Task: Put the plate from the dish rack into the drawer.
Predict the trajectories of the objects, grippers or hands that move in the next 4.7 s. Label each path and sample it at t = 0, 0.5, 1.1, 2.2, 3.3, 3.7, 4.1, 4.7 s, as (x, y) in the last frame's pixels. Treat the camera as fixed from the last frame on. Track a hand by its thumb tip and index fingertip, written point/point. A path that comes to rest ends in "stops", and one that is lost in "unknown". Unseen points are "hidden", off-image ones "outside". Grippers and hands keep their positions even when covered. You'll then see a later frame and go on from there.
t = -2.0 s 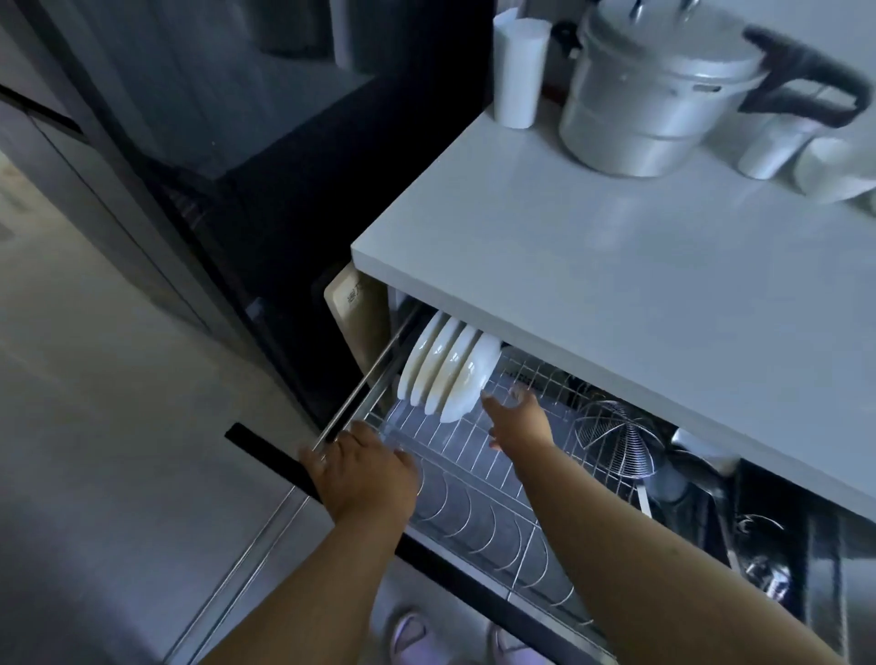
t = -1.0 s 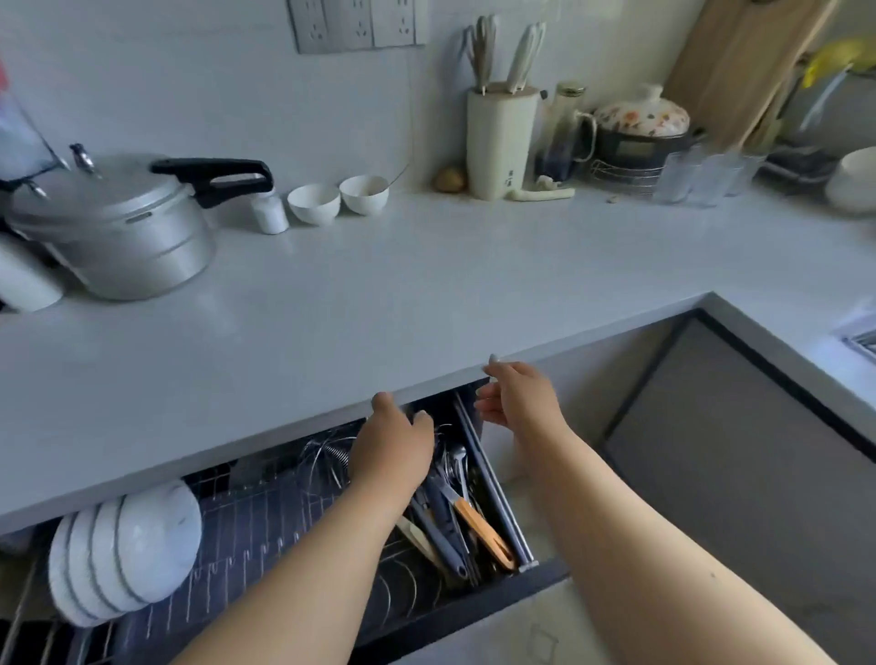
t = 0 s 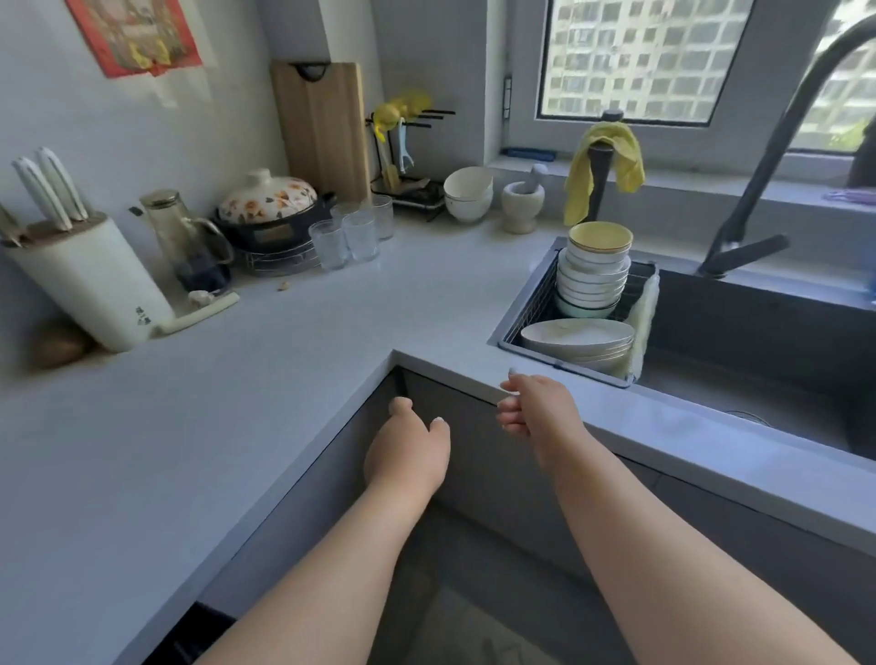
white ceramic plate: (576, 335) (576, 335) (582, 326) (505, 290) outside outside outside outside
left hand: (431, 411)/(403, 395) (496, 372)/(477, 361) (532, 344)/(514, 340) (465, 310)/(472, 308) outside unknown
right hand: (510, 374)/(505, 389) (587, 337)/(590, 342) (590, 345)/(588, 348) (561, 237)/(556, 245) outside outside outside outside

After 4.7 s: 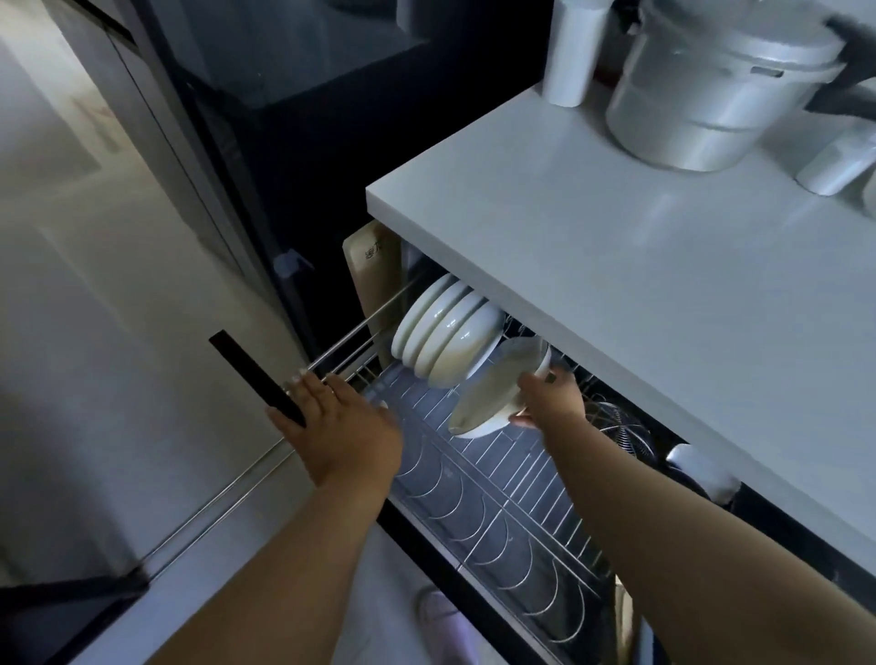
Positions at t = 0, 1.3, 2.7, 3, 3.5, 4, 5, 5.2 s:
white ceramic plate: (498, 388) (473, 361) (483, 365) stops
left hand: (377, 400)/(324, 369) (374, 412)/(331, 387) (515, 510)/(496, 463) (740, 645)/(710, 573) outside unknown
right hand: (521, 384)/(543, 369) (478, 332)/(491, 341) (646, 468)/(626, 480) outside outside unknown

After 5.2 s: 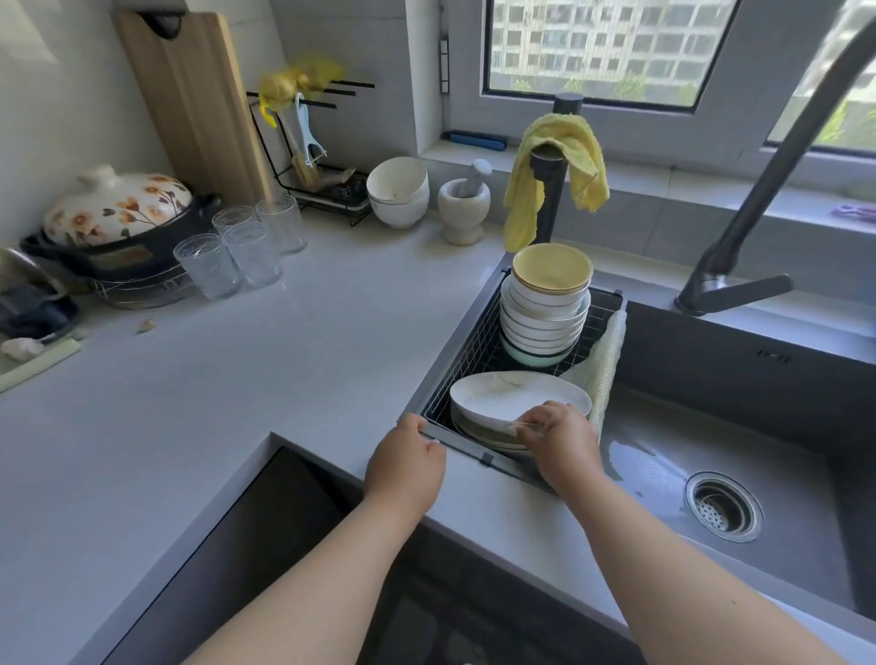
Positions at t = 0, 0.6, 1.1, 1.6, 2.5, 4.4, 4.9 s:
white ceramic plate: (519, 398) (498, 392) (466, 397) (367, 485) hidden outside outside
left hand: (426, 434)/(425, 417) (410, 397)/(433, 417) (402, 433)/(427, 416) (245, 602)/(294, 566) unknown
right hand: (514, 418)/(517, 421) (519, 394)/(533, 395) (576, 356)/(575, 341) (460, 458)/(434, 444) unknown

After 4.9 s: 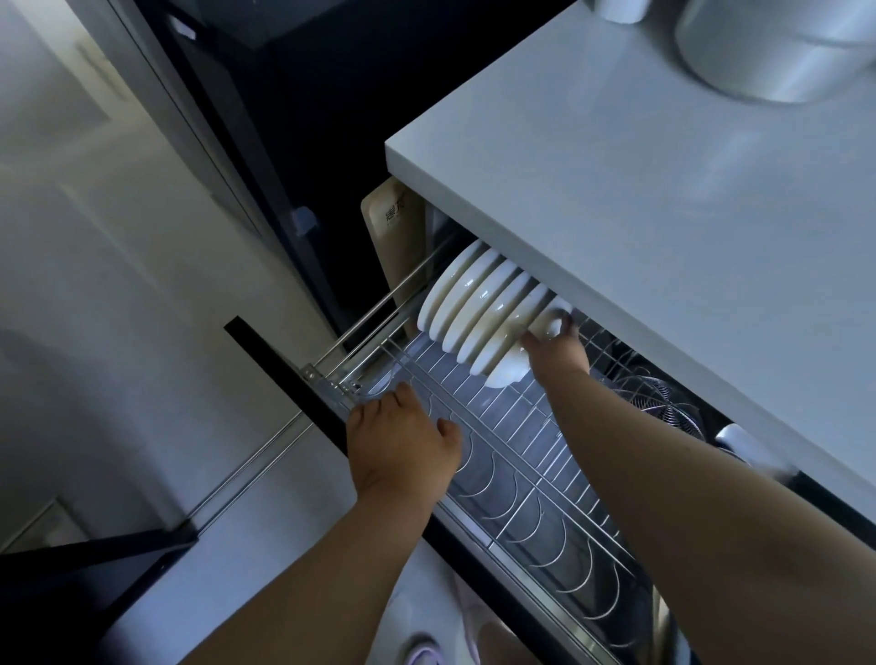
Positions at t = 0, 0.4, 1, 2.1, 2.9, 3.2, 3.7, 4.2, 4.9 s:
left hand: (438, 414)/(400, 388) (437, 409)/(408, 399) (526, 495)/(536, 489) outside unknown
right hand: (519, 327)/(561, 314) (517, 382)/(531, 384) (655, 494)/(645, 514) unknown

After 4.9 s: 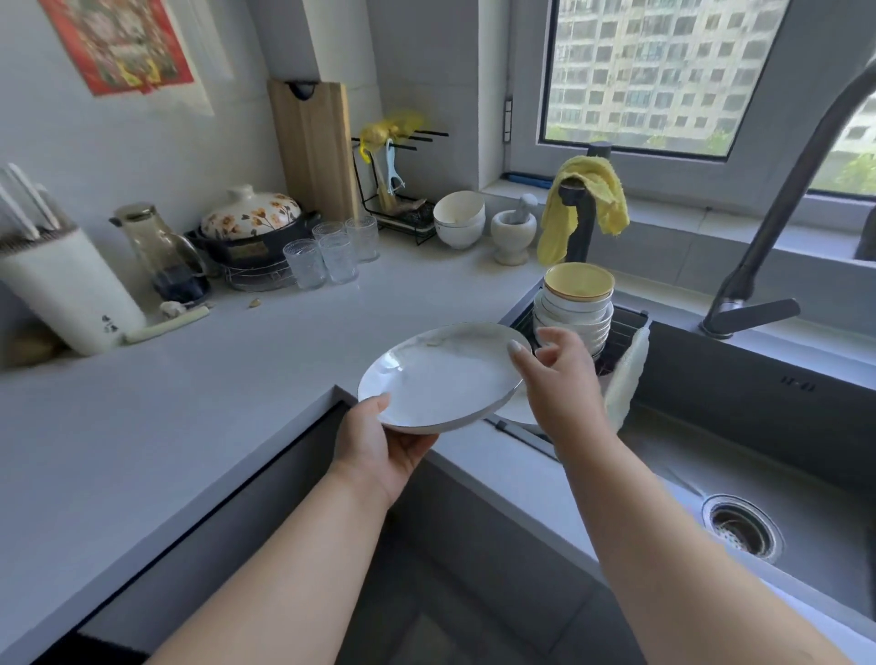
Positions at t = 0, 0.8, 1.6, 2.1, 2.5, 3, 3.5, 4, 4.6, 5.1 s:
white ceramic plate: (445, 377) (62, 636) hidden outside outside outside outside outside outside outside
left hand: (394, 398)/(408, 387) outside unknown
right hand: (511, 336)/(535, 323) (138, 545)/(128, 555) unknown

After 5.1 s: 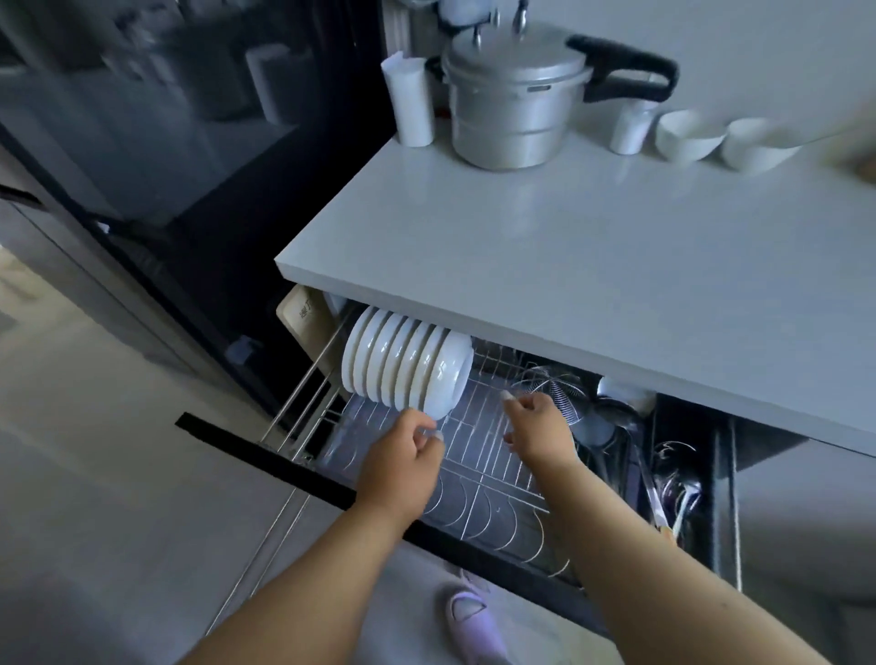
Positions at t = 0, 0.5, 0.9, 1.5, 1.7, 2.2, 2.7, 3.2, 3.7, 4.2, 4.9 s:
white ceramic plate: hidden hidden outside outside outside outside outside hidden outside outside (595, 491)
left hand: (437, 432)/(438, 426) (646, 485)/(660, 492) outside outside outside outside outside unknown
right hand: (503, 390)/(508, 412) (785, 489)/(757, 516) outside unknown

